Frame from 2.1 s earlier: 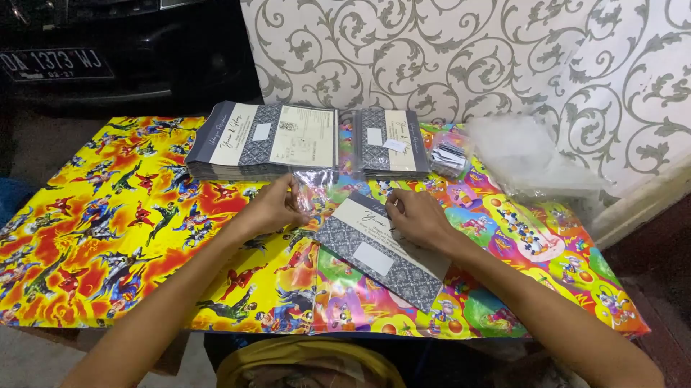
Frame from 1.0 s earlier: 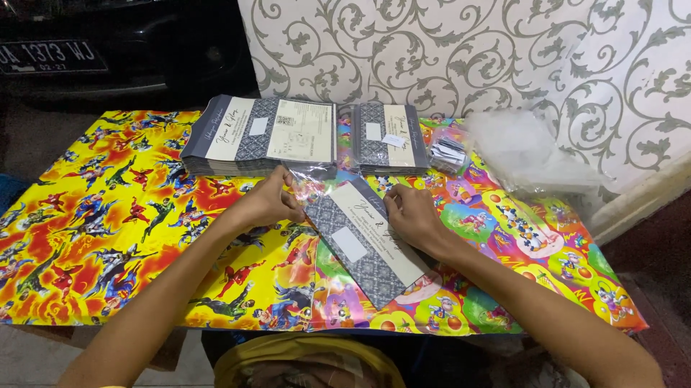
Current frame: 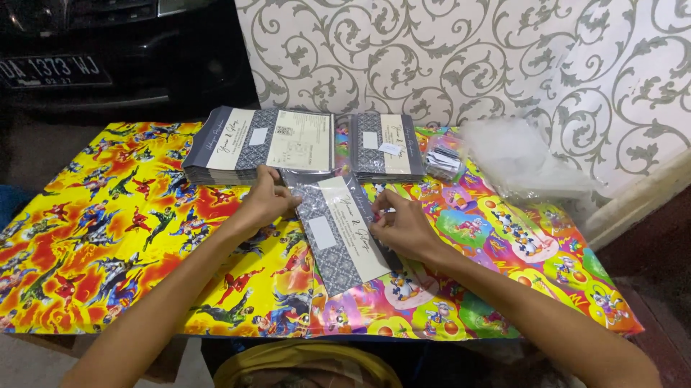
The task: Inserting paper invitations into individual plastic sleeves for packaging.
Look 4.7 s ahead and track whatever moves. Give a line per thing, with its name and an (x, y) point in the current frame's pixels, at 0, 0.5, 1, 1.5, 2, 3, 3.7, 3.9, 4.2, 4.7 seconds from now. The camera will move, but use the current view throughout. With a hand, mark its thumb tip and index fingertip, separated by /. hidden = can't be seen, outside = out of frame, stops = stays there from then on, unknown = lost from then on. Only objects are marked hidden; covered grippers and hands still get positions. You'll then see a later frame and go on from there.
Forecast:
folded navy and cream invitation: (343, 233) (342, 228) (339, 214) (334, 216) (331, 208) (323, 190) (322, 185) (322, 185) (320, 180) (320, 177)
clear plastic sleeve: (335, 218) (334, 216) (333, 206) (330, 210) (329, 204) (323, 190) (323, 187) (323, 187) (321, 183) (322, 181)
left hand: (300, 201)/(282, 180) (297, 205)/(282, 183) (298, 200)/(282, 181) (297, 197)/(282, 178) (293, 196)/(284, 180) (304, 182)/(284, 165) (315, 199)/(296, 164) (312, 199)/(296, 167) (315, 203)/(301, 169) (316, 206)/(302, 174)
right hand: (375, 228)/(373, 214) (369, 227)/(373, 213) (363, 226)/(370, 212) (366, 291)/(342, 250) (352, 257)/(353, 252) (353, 232)/(350, 226) (355, 223)/(356, 217) (349, 237)/(353, 228) (353, 229)/(350, 218) (352, 232)/(346, 212)

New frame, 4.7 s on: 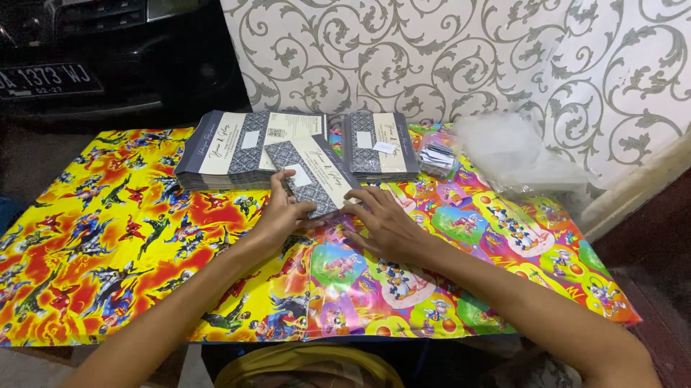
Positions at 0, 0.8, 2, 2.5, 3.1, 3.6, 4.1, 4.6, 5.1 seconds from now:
small white card: hidden hidden hidden hidden (381, 179) (365, 182) (324, 225) (323, 227) (360, 197)
left hand: (310, 206)/(295, 174) (329, 227)/(331, 199) (332, 224)/(330, 211) (334, 228)/(331, 214) (331, 221)/(333, 214) (333, 224)/(333, 215) (315, 220)/(307, 196) (310, 219)/(303, 201) (326, 224)/(328, 212)
right hand: (347, 231)/(340, 211) (353, 224)/(354, 220) (423, 165)/(432, 154) (426, 158)/(429, 158) (383, 177)/(386, 176) (376, 187)/(379, 170) (340, 230)/(333, 219) (338, 234)/(332, 224) (370, 201)/(367, 196)

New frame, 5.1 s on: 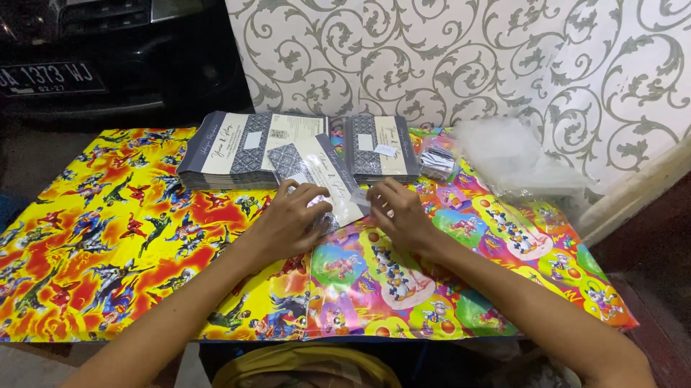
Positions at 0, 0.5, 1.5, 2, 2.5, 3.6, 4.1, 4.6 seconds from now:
small white card: (361, 198) (353, 205) (339, 216) (343, 211) (342, 212) (339, 208) stops
left hand: (326, 225)/(329, 213) (327, 232)/(329, 214) (329, 212)/(329, 208) (337, 229)/(335, 212) (333, 222)/(333, 214) (333, 219)/(333, 213) (341, 235)/(336, 227) (333, 235)/(333, 229)
right hand: (371, 203)/(368, 197) (362, 211)/(356, 203) (349, 223)/(349, 223) (353, 221)/(356, 221) (354, 221)/(356, 220) (343, 237)/(346, 222) (367, 226)/(364, 213) (361, 225)/(359, 218)

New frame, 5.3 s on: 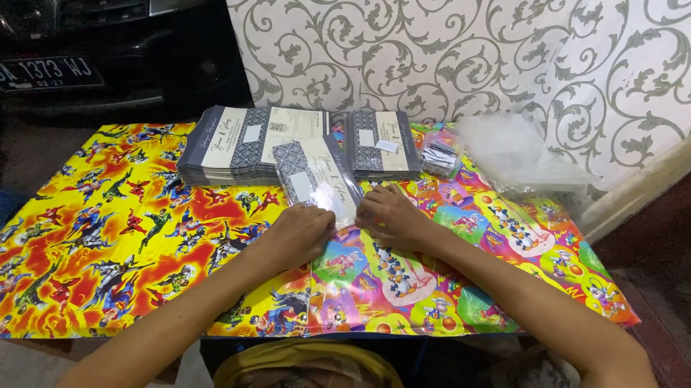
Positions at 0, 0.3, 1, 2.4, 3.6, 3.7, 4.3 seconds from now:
left hand: (331, 233)/(329, 231) (321, 234)/(317, 233) (318, 229)/(314, 233) (306, 235)/(323, 217) (298, 250)/(332, 224) stops
right hand: (362, 222)/(360, 218) (360, 222)/(359, 218) (353, 220)/(361, 218) (351, 220)/(359, 198) (358, 209)/(360, 209) (351, 216)/(352, 218) (350, 212)/(353, 217)

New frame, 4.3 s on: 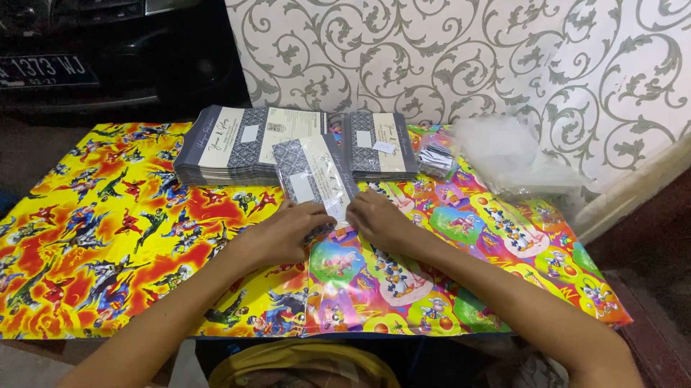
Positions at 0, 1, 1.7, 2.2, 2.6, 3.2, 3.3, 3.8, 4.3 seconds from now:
folded navy and cream invitation: (315, 183) (319, 183) (330, 159) (325, 155) (336, 168) (319, 174) (320, 171) (315, 172) (322, 171)
clear plastic sleeve: (315, 183) (319, 183) (330, 159) (325, 155) (336, 168) (319, 174) (320, 171) (315, 172) (322, 171)
small white card: (334, 206) (334, 206) (334, 190) (329, 183) (344, 195) (329, 200) (329, 198) (332, 198) (340, 200)
left hand: (297, 253)/(330, 225) (311, 229)/(301, 231) (299, 182)/(274, 185) (316, 197)/(310, 189) (334, 205)/(327, 201) (339, 201)/(324, 201) (339, 202)/(320, 203) (335, 199)/(316, 210) (314, 188)/(308, 200)
right hand: (347, 213)/(349, 218) (362, 203)/(368, 203) (369, 183)/(372, 180) (378, 167)/(371, 175) (360, 191)/(362, 201) (364, 184)/(363, 211) (369, 180)/(367, 208) (353, 208)/(350, 203) (344, 222)/(344, 216)

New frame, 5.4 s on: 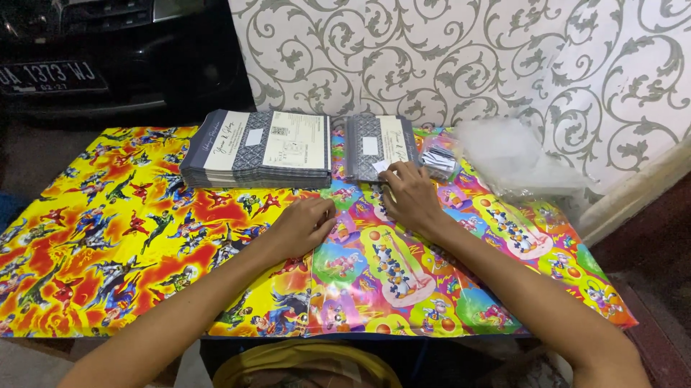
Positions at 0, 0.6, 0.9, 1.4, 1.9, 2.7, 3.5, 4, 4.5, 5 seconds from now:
navy and cream invitation with map panel: (258, 140) (258, 140) (258, 140) (258, 140) (258, 140) (258, 140) (258, 141) (256, 146) (315, 156) (349, 194)
left hand: (334, 220)/(333, 221) (336, 221)/(334, 222) (335, 221)/(334, 221) (336, 220)/(334, 221) (334, 218)/(332, 222) (304, 188)/(315, 162) (295, 187)/(302, 169) (312, 183)/(306, 163) (336, 211)/(331, 221) (349, 262)/(368, 256)
right hand: (387, 187)/(382, 179) (384, 189)/(384, 176) (383, 190)/(384, 176) (379, 190)/(382, 176) (383, 188)/(385, 174) (372, 197)/(389, 202) (373, 197)/(387, 206) (375, 195)/(389, 205) (373, 183)/(371, 164) (377, 193)/(374, 185)

